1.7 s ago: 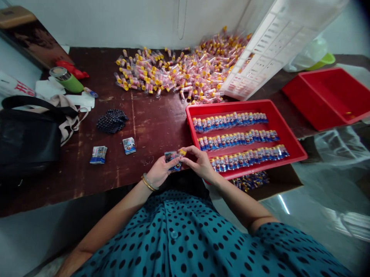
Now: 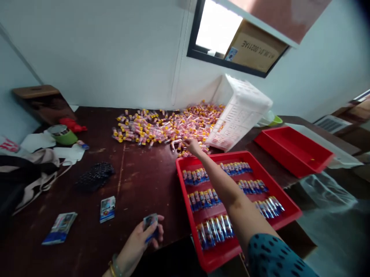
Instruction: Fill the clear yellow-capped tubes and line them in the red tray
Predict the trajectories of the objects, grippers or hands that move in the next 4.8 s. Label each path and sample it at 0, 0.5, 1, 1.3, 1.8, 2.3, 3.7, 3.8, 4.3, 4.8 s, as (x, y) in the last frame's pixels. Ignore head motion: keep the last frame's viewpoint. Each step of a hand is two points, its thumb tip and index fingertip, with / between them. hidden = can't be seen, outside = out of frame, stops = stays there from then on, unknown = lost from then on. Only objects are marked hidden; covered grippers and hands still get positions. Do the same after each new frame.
stack of blue label sleeves: (151, 226) (126, 227) (122, 226) (118, 230) (122, 235) (132, 227) (132, 231) (132, 231) (146, 229) (154, 234)
clear yellow-capped tube: hidden hidden hidden hidden hidden hidden (157, 224) (154, 227) (154, 238) (164, 254)
clear yellow-capped tube: hidden hidden (163, 155) (160, 164) (156, 178) (154, 215) (184, 187) (182, 187) (176, 206) (183, 228)
left hand: (160, 220)/(162, 220) (136, 221)/(139, 219) (131, 219)/(135, 216) (129, 224)/(131, 222) (130, 227)/(134, 224) (147, 225)/(144, 220) (152, 231)/(145, 232) (152, 231)/(145, 234) (160, 231)/(159, 223) (169, 234)/(169, 227)
right hand: (186, 143)/(186, 143) (170, 145)/(171, 143) (163, 159)/(166, 157) (159, 167)/(161, 165) (151, 188)/(155, 186) (146, 225)/(153, 225) (172, 198)/(170, 191) (170, 199)/(169, 192) (166, 214)/(170, 213) (170, 239)/(169, 225)

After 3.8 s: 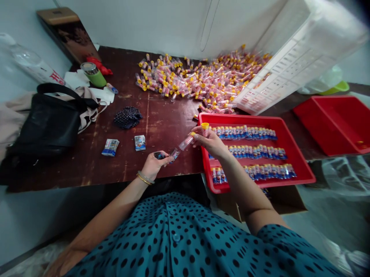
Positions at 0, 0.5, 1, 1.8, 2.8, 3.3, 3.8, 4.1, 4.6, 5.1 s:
stack of blue label sleeves: (160, 155) (171, 157) (178, 158) (179, 162) (179, 158) (169, 158) (163, 156) (166, 156) (164, 159) (172, 158)
clear yellow-capped tube: (186, 142) (184, 152) (187, 162) (283, 131) (275, 134) stops
clear yellow-capped tube: (205, 129) (196, 144) (201, 160) (299, 129) (193, 155) (188, 148) (187, 161) (196, 147) (194, 145) (188, 151)
left hand: (175, 158)/(170, 160) (182, 158)/(180, 156) (190, 160)/(189, 157) (188, 161)/(188, 160) (191, 158)/(186, 157) (182, 159)/(179, 163) (179, 159)/(174, 160) (181, 158)/(175, 160) (179, 165)/(173, 162) (186, 162)/(182, 161)
right hand: (194, 136)/(192, 134) (188, 148)/(190, 149) (190, 164)/(189, 157) (282, 124)/(280, 128) (193, 158)/(196, 157) (194, 146)/(193, 143) (188, 163)/(184, 153) (189, 150)/(190, 150) (198, 137)/(193, 132) (190, 144)/(193, 141)

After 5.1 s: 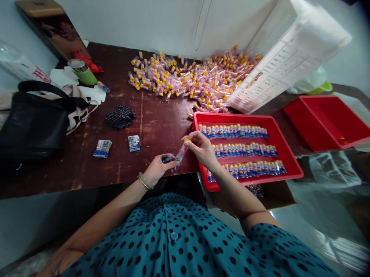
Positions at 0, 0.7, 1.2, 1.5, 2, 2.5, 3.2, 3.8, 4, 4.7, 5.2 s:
stack of blue label sleeves: (167, 158) (180, 159) (182, 160) (186, 157) (173, 160) (167, 155) (150, 149) (152, 157) (152, 155) (155, 156) (155, 157)
clear yellow-capped tube: (183, 151) (188, 163) (187, 165) (192, 159) (268, 130) (266, 132) stops
clear yellow-capped tube: hidden hidden hidden hidden hidden hidden (171, 143) (176, 140) (179, 140) (178, 142) (180, 145)
left hand: (181, 162)/(177, 161) (191, 160)/(192, 157) (194, 160)/(193, 158) (197, 156)/(196, 155) (183, 160)/(181, 159) (175, 151)/(174, 158) (163, 149)/(159, 147) (167, 158)/(162, 162) (168, 158)/(163, 161) (169, 162)/(165, 163) (170, 162)/(168, 163)
right hand: (185, 143)/(187, 140) (188, 165)/(191, 159) (192, 164)/(193, 161) (202, 156)/(201, 156) (273, 118)/(273, 119) (207, 104)/(208, 102) (164, 148)/(165, 149) (182, 137)/(180, 133) (187, 135)/(185, 132) (184, 136)/(182, 133) (186, 140)/(183, 136)

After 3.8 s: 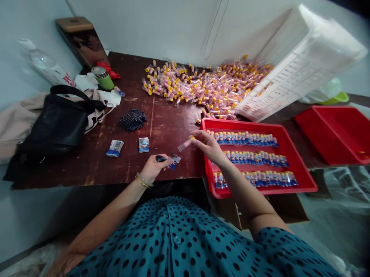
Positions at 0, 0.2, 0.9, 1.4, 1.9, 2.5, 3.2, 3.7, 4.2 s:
stack of blue label sleeves: (161, 158) (162, 157) (165, 158) (165, 158) (177, 161) (181, 166) (185, 166) (185, 163) (196, 159)
clear yellow-capped tube: (186, 144) (189, 144) (188, 146) (190, 148) (190, 157) (190, 169) (192, 170) (193, 167) (203, 161)
left hand: (176, 160)/(171, 164) (177, 161)/(172, 163) (178, 164)/(174, 165) (179, 164)/(176, 166) (188, 163)/(189, 161) (192, 171)/(192, 169) (196, 170)/(197, 168) (197, 167)/(196, 160) (206, 158)/(206, 158)
right hand: (192, 141)/(189, 137) (197, 139)/(194, 136) (194, 140)/(191, 137) (196, 144)/(193, 140) (197, 153)/(198, 153) (195, 171)/(194, 166) (195, 171)/(195, 169) (199, 169)/(198, 156) (195, 180)/(208, 148)

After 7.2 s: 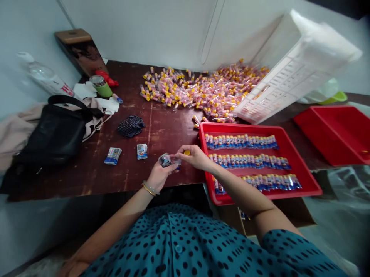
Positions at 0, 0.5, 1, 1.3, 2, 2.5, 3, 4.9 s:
stack of blue label sleeves: (165, 161) (165, 165) (174, 165) (178, 156) (176, 162) (171, 163) (170, 163) hidden
clear yellow-capped tube: (188, 153) (188, 155) (186, 161) (188, 154) (195, 153) (194, 154) (192, 151) (292, 141)
left hand: (179, 163)/(175, 158) (179, 165)/(174, 168) (172, 165)/(171, 157) (134, 121)/(132, 122) (185, 162)/(184, 167) (181, 164)/(177, 164) (184, 166)/(179, 167) unknown
right hand: (174, 157)/(176, 160) (181, 159)/(179, 154) (175, 163)/(177, 165) (179, 153)/(182, 156) (183, 159)/(182, 149) (189, 155)/(185, 152) (198, 142)/(192, 136) (294, 134)/(296, 134)

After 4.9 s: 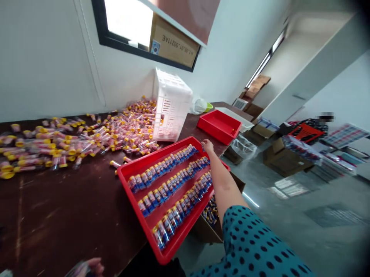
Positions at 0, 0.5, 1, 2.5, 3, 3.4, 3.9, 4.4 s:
clear yellow-capped tube: hidden hidden hidden (97, 247) (106, 248) (118, 258) (120, 270) (157, 189)
right hand: (200, 141)/(202, 141) (191, 134)/(190, 133) unknown

